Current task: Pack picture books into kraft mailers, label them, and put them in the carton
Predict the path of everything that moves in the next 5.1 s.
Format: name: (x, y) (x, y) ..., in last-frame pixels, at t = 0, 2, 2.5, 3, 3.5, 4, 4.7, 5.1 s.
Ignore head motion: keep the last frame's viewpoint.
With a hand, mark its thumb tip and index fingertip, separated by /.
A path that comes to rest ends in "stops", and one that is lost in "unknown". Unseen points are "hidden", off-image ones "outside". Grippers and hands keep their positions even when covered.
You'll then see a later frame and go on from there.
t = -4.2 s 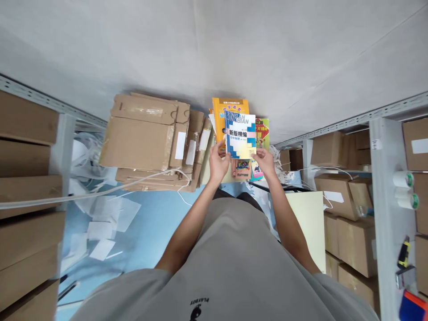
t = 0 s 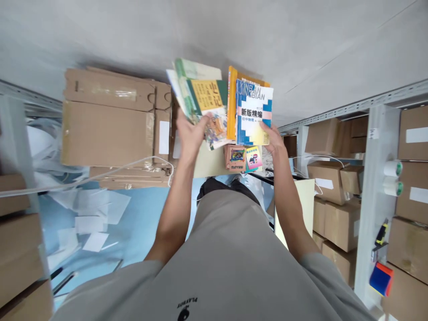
blue and white textbook: (254, 113) (222, 135) stops
orange picture book: (235, 100) (209, 121) stops
bunch of green-covered books: (204, 105) (241, 105) (231, 112) stops
white book with orange title: (175, 89) (204, 108) (187, 113) (277, 149) (322, 208) (343, 238) (375, 262) (365, 260)
left hand: (213, 114)/(198, 104) (207, 110)/(200, 114) (173, 112)/(179, 123) (268, 143)/(260, 147) (312, 194)/(306, 191) (343, 231)/(330, 223) (356, 269)/(356, 261) (373, 261)/(356, 246)
right hand: (259, 121)/(255, 121) (249, 109)/(245, 107) (233, 109)/(240, 105) (288, 166)/(284, 163) (325, 228)/(316, 221) (345, 255)/(334, 245) (372, 270)/(359, 258) (373, 271)/(355, 257)

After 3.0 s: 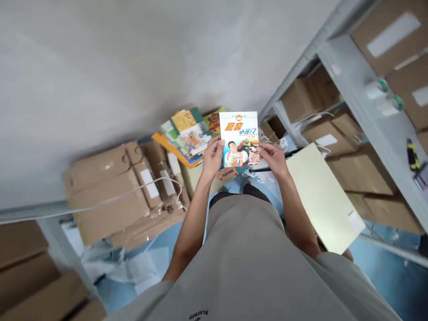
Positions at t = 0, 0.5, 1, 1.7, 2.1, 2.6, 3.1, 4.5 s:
white book with orange title: (239, 139) (319, 166) (366, 182) (417, 189) (404, 192) (410, 172) (385, 177) (391, 191)
left hand: (225, 140)/(227, 146) (301, 158)/(296, 158) (360, 176)/(344, 175) (400, 207)/(397, 199) (411, 189)/(386, 184) (407, 191)/(397, 180) (392, 174)/(367, 170) (390, 180)/(379, 179)
right hand: (257, 148)/(256, 146) (332, 184)/(324, 181) (379, 199)/(364, 194) (418, 200)/(398, 194) (421, 200)/(394, 195) (404, 183)/(392, 174) (405, 187)/(381, 178) (407, 196)/(393, 190)

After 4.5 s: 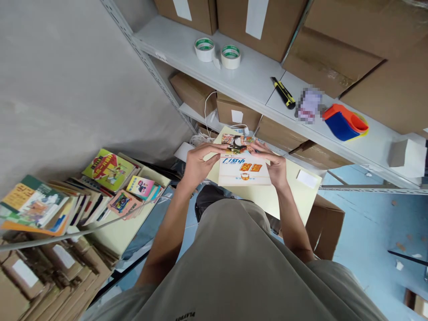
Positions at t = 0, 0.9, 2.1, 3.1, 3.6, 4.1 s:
white book with orange title: (242, 161) (239, 149) (238, 156) (226, 160) (224, 151) (224, 151)
left hand: (224, 153)/(225, 154) (228, 153)/(226, 157) (231, 166)/(223, 152) (216, 162)/(215, 161) (207, 155)/(210, 151) (193, 161)/(192, 161)
right hand: (253, 160)/(250, 156) (255, 152)/(256, 160) (245, 159)/(241, 159) (233, 160)/(236, 165) (232, 150)/(235, 156) (198, 143)/(200, 145)

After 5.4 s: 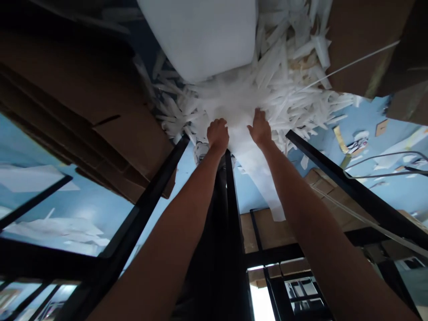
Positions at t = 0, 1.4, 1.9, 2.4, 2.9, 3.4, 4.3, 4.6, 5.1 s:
white foam wrapping sheet: (244, 143) (243, 142) (265, 171) hidden hidden hidden hidden outside outside
left hand: (226, 128)/(227, 125) (214, 136)/(208, 132) (203, 163)/(159, 121) unknown
right hand: (249, 125)/(251, 112) (247, 137)/(256, 135) (354, 142)/(340, 86) unknown

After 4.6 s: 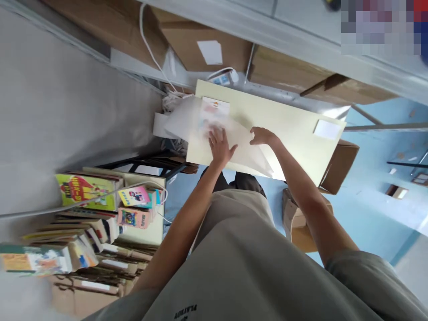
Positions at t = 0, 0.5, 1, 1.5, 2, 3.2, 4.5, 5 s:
white book with orange title: (213, 119) (213, 119) (213, 119) (213, 119) (214, 119) (273, 148) (270, 147) (269, 147)
white foam wrapping sheet: (224, 141) (247, 147) (246, 147) (245, 145) (247, 146) (239, 144) stops
left hand: (241, 143)/(223, 129) (242, 147)/(225, 135) (242, 148)/(229, 130) (223, 141)/(220, 131) (211, 114)/(202, 109) (270, 142)/(261, 143) (267, 138)/(259, 136) (264, 142)/(257, 134)
right hand: (253, 147)/(249, 136) (285, 147)/(283, 144) (269, 153)/(270, 147) (223, 141)/(225, 147) (218, 137)/(222, 150) (281, 153)/(277, 155) (287, 152)/(284, 156) (282, 152)/(280, 155)

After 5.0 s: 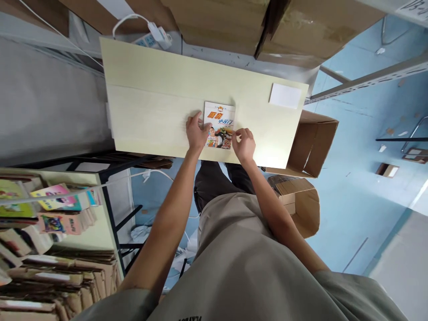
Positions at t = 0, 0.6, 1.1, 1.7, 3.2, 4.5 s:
white book with orange title: (219, 126) (219, 123) (218, 125) (216, 121) (179, 121) (129, 132)
white foam wrapping sheet: (173, 121) (168, 117) (166, 118) (158, 115) (152, 124) (103, 132)
left hand: (212, 120)/(203, 112) (223, 132)/(212, 123) unknown
right hand: (234, 131)/(233, 136) (222, 128)/(222, 134) (231, 113)/(233, 118) (233, 115)/(229, 109) (186, 110)/(183, 101) unknown

